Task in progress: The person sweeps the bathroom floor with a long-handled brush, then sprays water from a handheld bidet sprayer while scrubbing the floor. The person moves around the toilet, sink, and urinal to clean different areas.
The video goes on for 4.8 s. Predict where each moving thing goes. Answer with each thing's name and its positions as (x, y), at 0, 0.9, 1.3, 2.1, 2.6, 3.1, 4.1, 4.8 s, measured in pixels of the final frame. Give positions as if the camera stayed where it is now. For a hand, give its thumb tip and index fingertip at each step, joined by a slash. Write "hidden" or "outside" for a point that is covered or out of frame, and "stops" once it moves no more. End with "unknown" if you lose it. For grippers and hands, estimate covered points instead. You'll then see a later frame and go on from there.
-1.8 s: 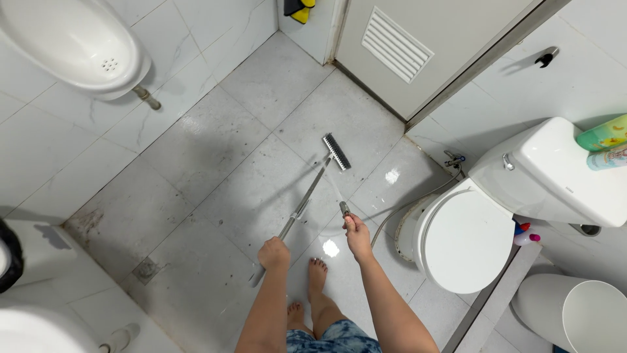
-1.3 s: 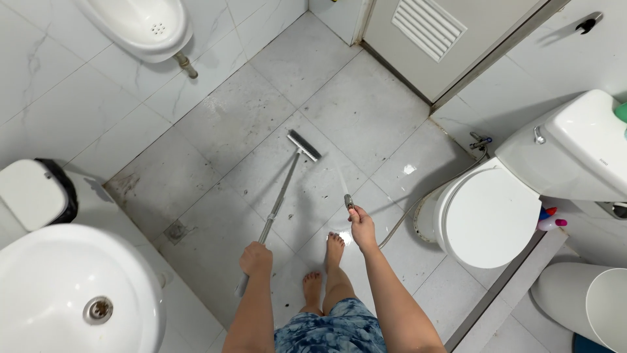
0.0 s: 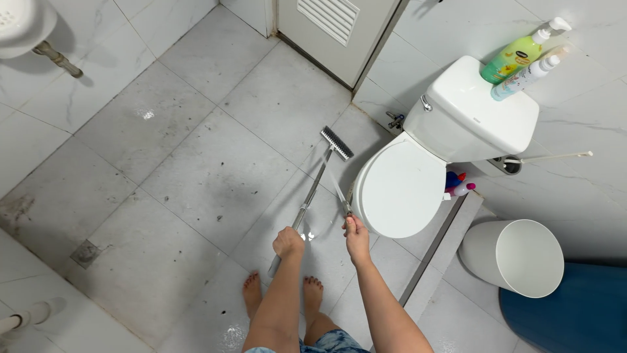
long-handled floor brush: (312, 193) (255, 233) (219, 258) (281, 202) (326, 171) (301, 177) (210, 195) (272, 138)
metal handheld bidet sprayer: (350, 217) (308, 239) (292, 255) (331, 234) (366, 198) (348, 189) (285, 187) (316, 157)
left hand: (295, 232)/(294, 238) (241, 282)/(238, 287) (215, 313)/(215, 318) (270, 255)/(269, 263) (313, 214)/(311, 218) (290, 220)/(288, 226) (214, 248)/(215, 257) (260, 184)/(260, 189)
right hand: (348, 218)/(343, 217) (308, 242)/(306, 239) (292, 260)/(293, 254) (331, 238)/(327, 234) (366, 200)/(358, 202) (347, 189)/(339, 192) (284, 190)/(279, 190) (315, 158)/(310, 160)

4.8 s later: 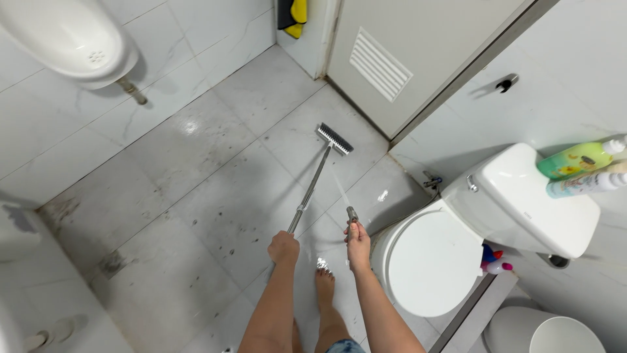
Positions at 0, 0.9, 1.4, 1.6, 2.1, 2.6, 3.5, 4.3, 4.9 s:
long-handled floor brush: (310, 191) (280, 194) (229, 223) (223, 230) (285, 201) (329, 203) (267, 234) (243, 220) (314, 146)
metal handheld bidet sprayer: (353, 221) (333, 202) (301, 222) (301, 225) (339, 235) (365, 227) (323, 235) (319, 224) (355, 182)
left hand: (291, 237)/(290, 241) (270, 243)/(270, 251) (232, 276)/(232, 283) (226, 286)/(227, 293) (265, 257)/(264, 267) (304, 243)/(301, 248) (247, 273)/(247, 276) (238, 274)/(237, 277) (304, 201)/(301, 201)
right hand: (352, 223)/(345, 222) (332, 204)/(326, 205) (300, 224)/(296, 225) (300, 229)/(296, 226) (339, 237)/(332, 235) (365, 230)/(357, 228) (323, 236)/(319, 233) (319, 227)/(316, 223) (356, 184)/(352, 184)

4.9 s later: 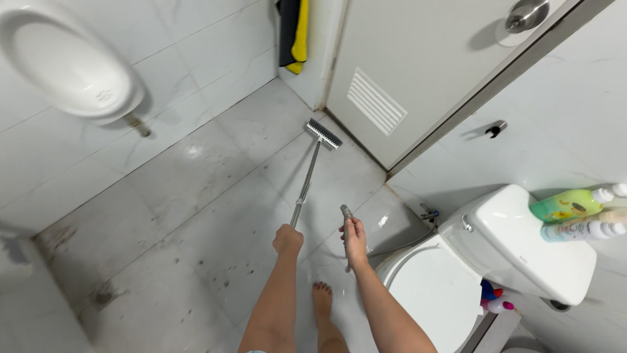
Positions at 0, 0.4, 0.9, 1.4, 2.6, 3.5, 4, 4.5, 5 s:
long-handled floor brush: (308, 180) (322, 169) (318, 174) (282, 204) (220, 256) (262, 165) (284, 145) (280, 154) (258, 175)
metal handheld bidet sprayer: (348, 219) (354, 202) (349, 204) (323, 222) (281, 250) (303, 185) (314, 171) (309, 177) (294, 194)
left hand: (296, 236)/(293, 236) (315, 215)/(313, 216) (308, 222)/(307, 222) (273, 256)/(272, 257) (218, 309)/(217, 308) (258, 217)/(256, 217) (278, 192)/(277, 194) (275, 201)/(274, 203) (256, 226)/(255, 227)
right hand: (349, 220)/(345, 219) (356, 204)/(351, 204) (350, 204)/(346, 204) (323, 224)/(321, 224) (281, 254)/(282, 250) (303, 189)/(300, 187) (313, 174)/(312, 172) (308, 180)/(307, 178) (294, 197)/(292, 194)

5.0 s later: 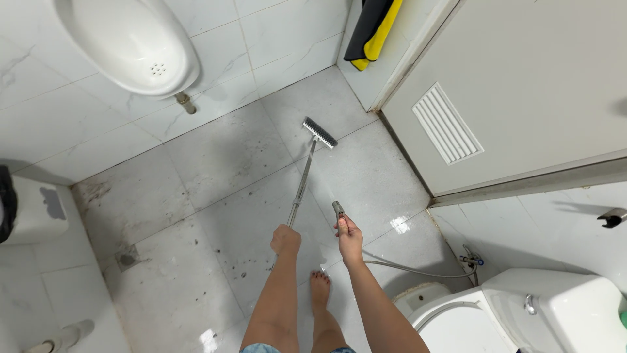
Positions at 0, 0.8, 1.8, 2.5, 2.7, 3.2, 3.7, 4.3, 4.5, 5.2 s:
long-handled floor brush: (303, 181) (250, 228) (273, 194) (313, 141) (313, 136) (308, 138) (286, 155) (253, 193) (245, 202) (251, 175)
metal handheld bidet sprayer: (340, 215) (304, 252) (321, 220) (344, 171) (345, 167) (338, 171) (328, 185) (305, 218) (300, 227) (300, 204)
left hand: (291, 236)/(289, 236) (249, 285)/(248, 284) (267, 253)/(265, 253) (305, 194)/(304, 194) (307, 187)/(306, 189) (304, 190)/(302, 191) (284, 208)/(282, 209) (258, 251)/(258, 252) (251, 261)/(250, 261) (255, 233)/(254, 234)
right hand: (340, 219)/(337, 213) (304, 258)/(303, 251) (321, 226)/(320, 219) (344, 177)/(344, 172) (344, 173)/(343, 169) (339, 176)/(338, 173) (330, 190)/(326, 186) (306, 225)/(304, 219) (300, 232)/(297, 225) (300, 210)/(299, 203)

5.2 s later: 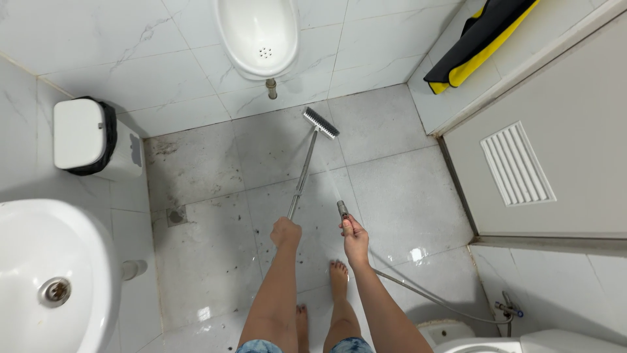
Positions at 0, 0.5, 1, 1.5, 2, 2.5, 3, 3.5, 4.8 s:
long-handled floor brush: (304, 174) (323, 159) (315, 165) (286, 177) (244, 207) (231, 229) (274, 202) (309, 204) (235, 278)
metal handheld bidet sprayer: (345, 215) (357, 186) (349, 185) (335, 199) (311, 227) (300, 246) (324, 245) (351, 236) (312, 290)
left hand: (293, 229)/(291, 230) (312, 204)/(310, 204) (304, 204)/(302, 204) (283, 225)/(280, 225) (254, 264)/(254, 267) (244, 288)/(243, 291) (276, 262)/(276, 265) (308, 251)/(306, 254) (255, 338)/(252, 341)
right hand: (344, 221)/(344, 214) (358, 192)/(356, 187) (350, 189)/(348, 186) (337, 203)/(333, 200) (313, 231)/(311, 226) (300, 253)/(298, 246) (324, 251)/(321, 244) (353, 242)/(349, 235) (316, 298)/(313, 288)

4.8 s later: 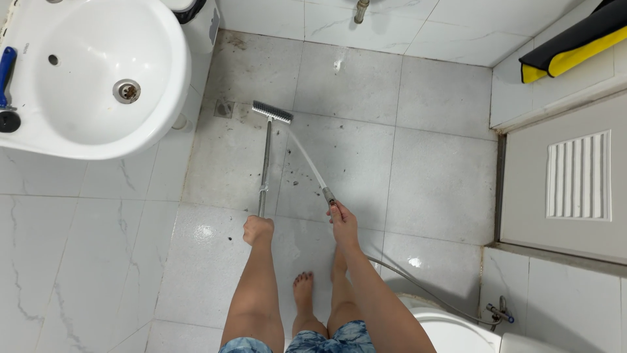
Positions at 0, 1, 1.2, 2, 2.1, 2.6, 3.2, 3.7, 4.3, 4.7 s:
long-handled floor brush: (265, 169) (361, 176) (363, 188) (296, 199) (285, 205) (262, 235) (328, 246) (405, 256) (457, 256) (500, 252)
metal handheld bidet sprayer: (331, 200) (382, 219) (389, 218) (350, 235) (343, 240) (333, 270) (393, 303) (459, 313) (516, 311) (607, 352)
left hand: (266, 223)/(263, 226) (337, 222)/(334, 224) (343, 227)/(339, 228) (286, 251)/(281, 251) (276, 259)/(272, 259) (256, 295)/(253, 296) (302, 292)/(301, 288) (376, 288)/(374, 287) (444, 280)/(443, 279) (531, 268)/(530, 276)
right hand: (333, 206)/(332, 200) (382, 224)/(380, 219) (391, 224)/(385, 219) (352, 240)/(348, 234) (344, 247)/(342, 239) (332, 279)/(332, 269) (386, 308)/(383, 299) (454, 314)/(449, 304) (510, 309)/(506, 301) (595, 338)/(609, 341)

